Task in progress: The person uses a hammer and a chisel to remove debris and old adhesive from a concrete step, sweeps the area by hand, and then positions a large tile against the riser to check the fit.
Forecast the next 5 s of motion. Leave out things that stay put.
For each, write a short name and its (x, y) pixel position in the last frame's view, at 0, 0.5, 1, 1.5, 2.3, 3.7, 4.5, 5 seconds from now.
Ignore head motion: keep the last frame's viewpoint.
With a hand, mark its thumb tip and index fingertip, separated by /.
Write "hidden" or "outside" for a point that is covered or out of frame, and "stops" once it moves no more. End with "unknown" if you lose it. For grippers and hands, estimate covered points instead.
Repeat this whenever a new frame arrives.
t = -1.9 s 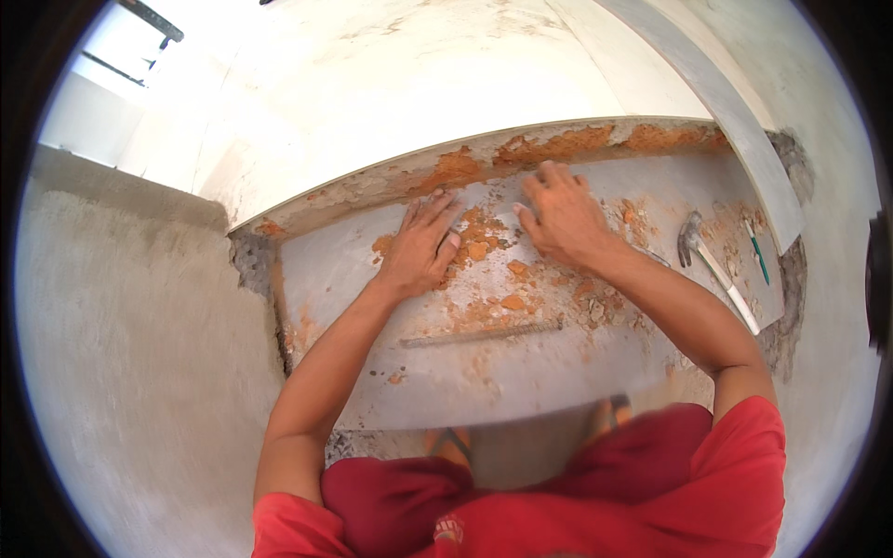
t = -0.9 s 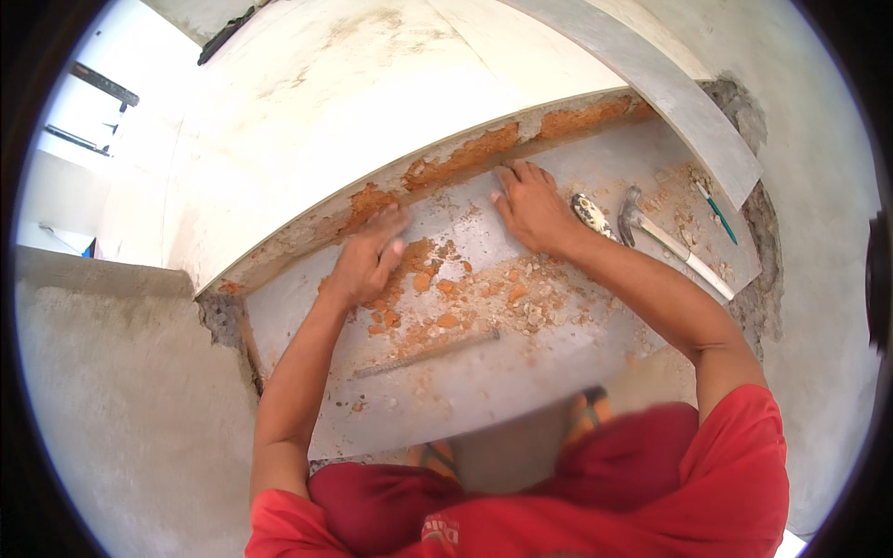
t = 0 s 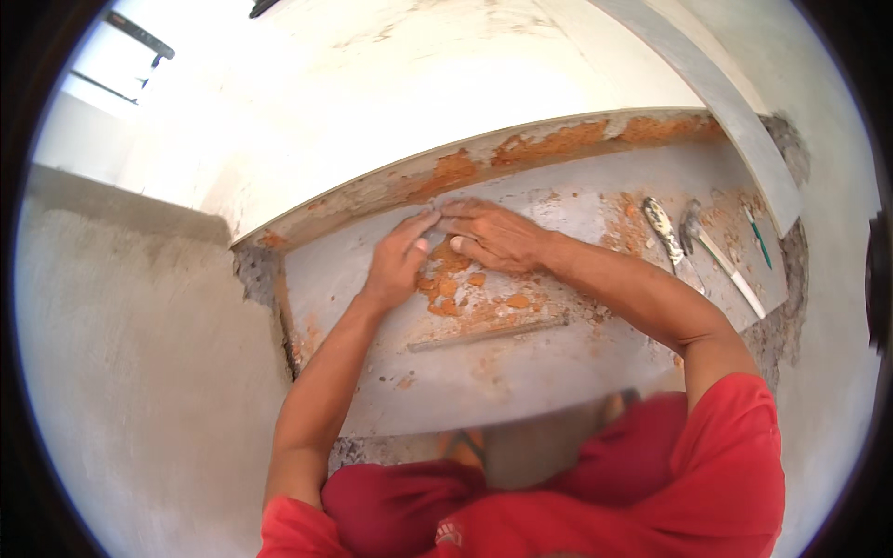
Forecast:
long gray tile: (705, 75) (705, 75) (717, 105) (701, 81) (690, 70) (715, 126) (708, 105) hidden
pile of orange debris: (453, 279) (500, 270) (500, 271) (482, 275) (466, 271) stops
left hand: (418, 234)/(428, 212) (508, 239)/(520, 210) (646, 191)/(645, 168) (617, 189)/(619, 172) (357, 233)/(363, 258) (680, 109)/(673, 138) (621, 36)/(622, 51) unknown
right hand: (458, 238)/(439, 223) (600, 228)/(591, 200) (765, 119)/(772, 134) (748, 109)/(755, 127) (746, 102)/(754, 111) (766, 168)/(776, 214) (799, 316)/(802, 318) unknown

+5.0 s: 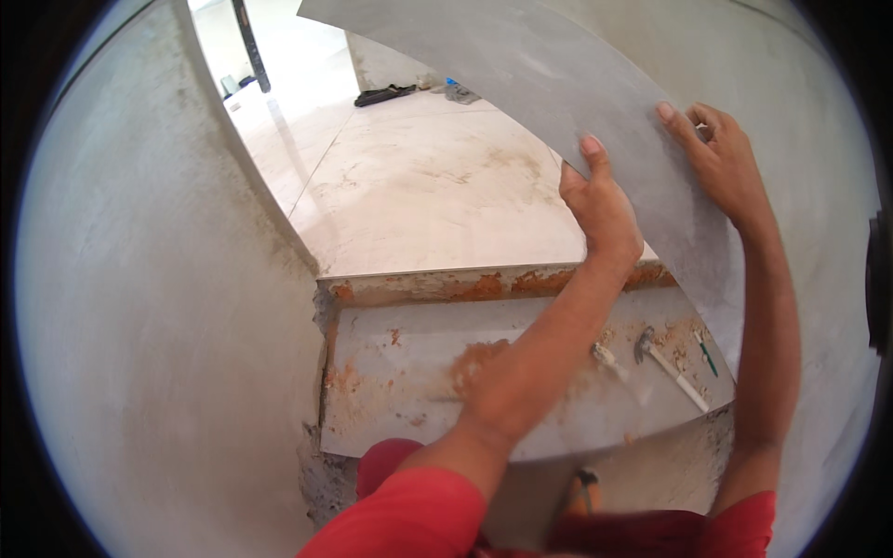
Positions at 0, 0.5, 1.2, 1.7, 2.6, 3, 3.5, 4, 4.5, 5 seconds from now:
long gray tile: (614, 119) (616, 120) (615, 201) (596, 234) (595, 294) (582, 308) (588, 306) (586, 316) (578, 315) (553, 297)
left hand: (585, 137)/(588, 127) (601, 156)/(598, 156) (583, 198)/(565, 209) (567, 244)/(559, 250) (557, 305)/(557, 295) (551, 317)/(548, 307) (543, 317)/(554, 306) (537, 329)/(556, 316) (535, 323)/(553, 314) (542, 299)/(546, 295)
right hand: (659, 115)/(683, 137) (643, 132)/(695, 155) (612, 176)/(662, 188) (598, 225)/(646, 229) (600, 304)/(641, 287) (588, 323)/(622, 303) (589, 324)/(619, 302) (584, 334)/(617, 314) (576, 329)/(606, 310) (572, 301)/(604, 285)

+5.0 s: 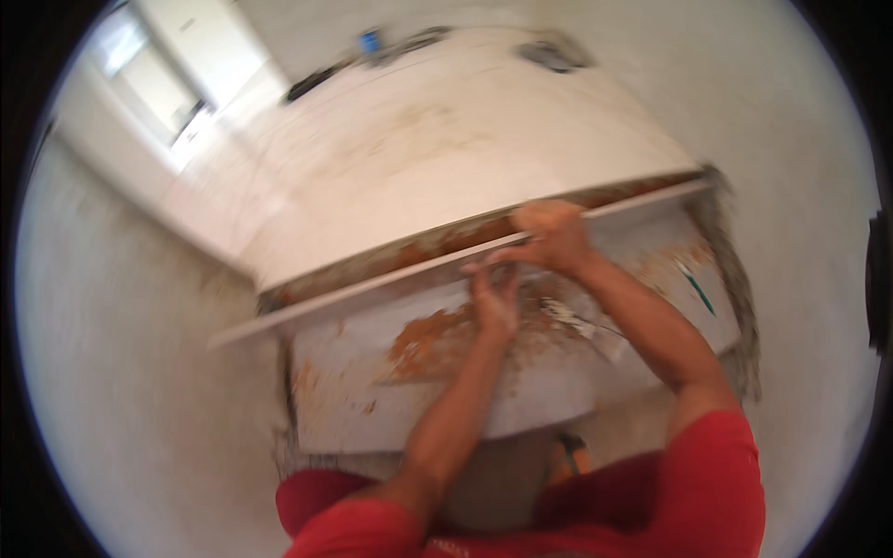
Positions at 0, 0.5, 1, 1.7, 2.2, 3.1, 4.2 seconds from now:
long gray tile: (481, 258) (449, 257) (486, 245) (459, 248) (460, 251) (454, 247) (451, 245)
left hand: (474, 260)/(485, 253) (479, 245)/(493, 251) (465, 245)/(481, 249) (458, 242)/(480, 241) (456, 239)/(482, 244) (457, 226)/(474, 249) (364, 265)/(350, 233)
right hand: (492, 262)/(535, 234) (494, 242)/(538, 221) (484, 243)/(512, 222) (485, 240)/(520, 227) (492, 236)/(523, 225) (537, 217)/(542, 200) (553, 212)/(558, 186)

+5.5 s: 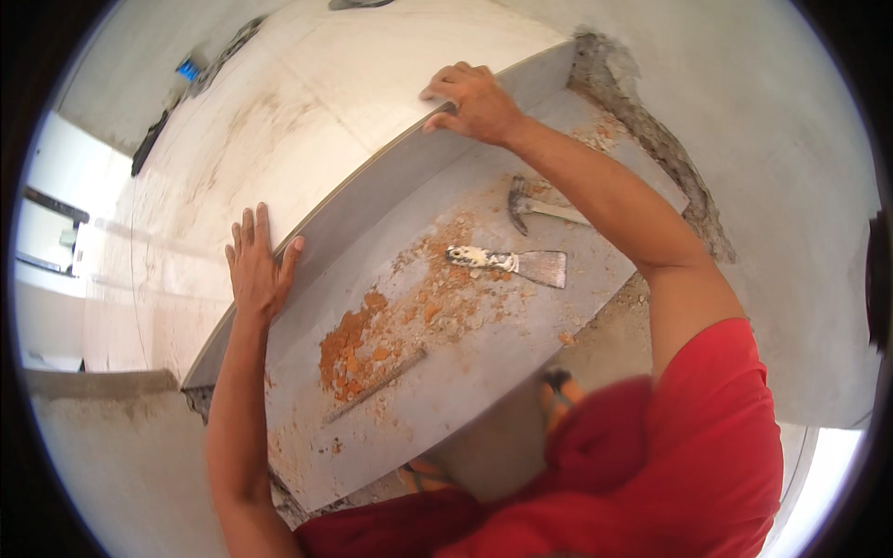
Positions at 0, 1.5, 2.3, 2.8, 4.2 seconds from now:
long gray tile: (370, 191) (388, 178) (365, 202) (364, 199) (329, 236)
left hand: (294, 237)/(261, 206) (299, 241)/(268, 206) (305, 236)/(277, 201) (314, 229)/(277, 197) (310, 231)/(285, 192)
right hand: (425, 133)/(425, 97) (547, 54)/(570, 48) (557, 49)/(571, 51) (557, 49)/(573, 52) (417, 136)/(414, 103)

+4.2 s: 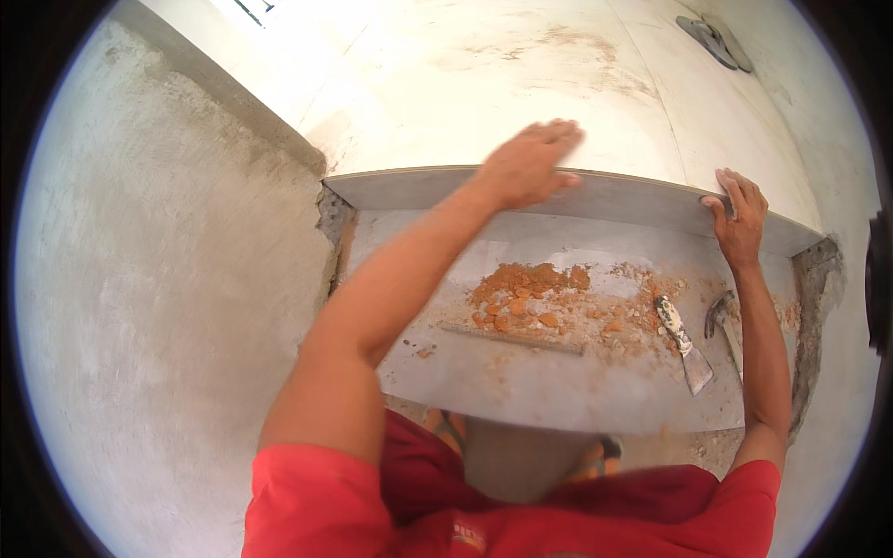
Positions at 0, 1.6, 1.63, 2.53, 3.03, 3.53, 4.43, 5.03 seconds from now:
long gray tile: (586, 195) (543, 190) (545, 190) (540, 188) (548, 191) (601, 194) (610, 196) (594, 196)
left hand: (580, 178)/(583, 130) (359, 204)/(354, 208) (358, 203)/(353, 207) (356, 186)/(356, 205) (396, 175)/(370, 144) (474, 173)/(462, 126) (509, 173)/(496, 122) (512, 197)/(498, 123)
right hand: (705, 197)/(720, 173) (647, 187)/(653, 149) (648, 187)/(654, 150) (649, 185)/(656, 151) (645, 181)/(653, 153) (634, 184)/(647, 156) (660, 190)/(673, 161) (667, 198)/(679, 159)

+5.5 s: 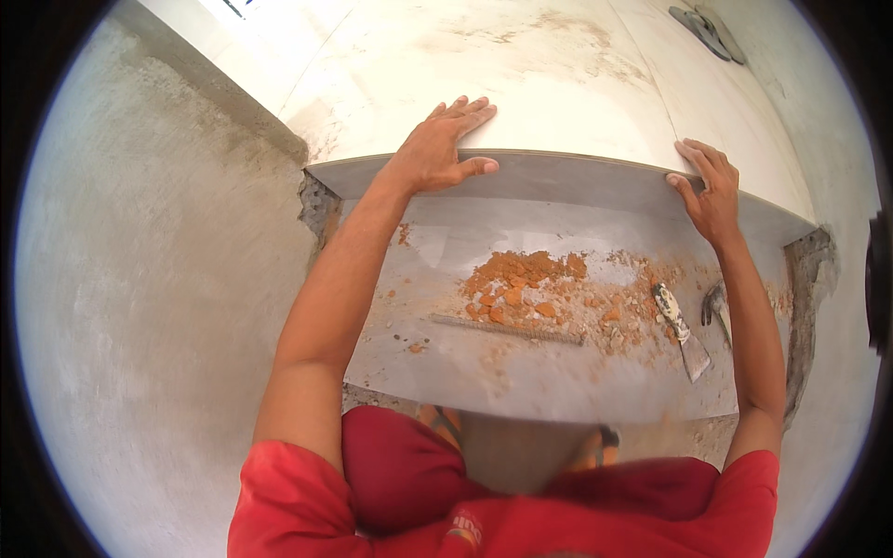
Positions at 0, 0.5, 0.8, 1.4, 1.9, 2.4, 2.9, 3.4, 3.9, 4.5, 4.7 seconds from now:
long gray tile: (565, 177) (565, 179) (595, 180) (614, 185) (595, 182) (598, 181) (602, 184) (602, 181) (612, 183) (625, 184) (629, 183)
left hand: (499, 175)/(492, 109) (423, 159)/(419, 118) (410, 153)/(414, 117) (414, 152)/(416, 117) (422, 154)/(419, 116) (423, 157)/(419, 115) (421, 155)/(416, 115) (414, 152)/(415, 115) (410, 150)/(412, 114) stops
right hand: (672, 176)/(681, 145) (669, 173)/(678, 148) (649, 170)/(668, 149) (716, 188)/(726, 169) (722, 188)/(731, 170) (722, 191)/(732, 166) (713, 204)/(732, 160) (723, 208)/(736, 158) (730, 206)/(744, 162) (752, 201)/(761, 168) (760, 204)/(770, 175)

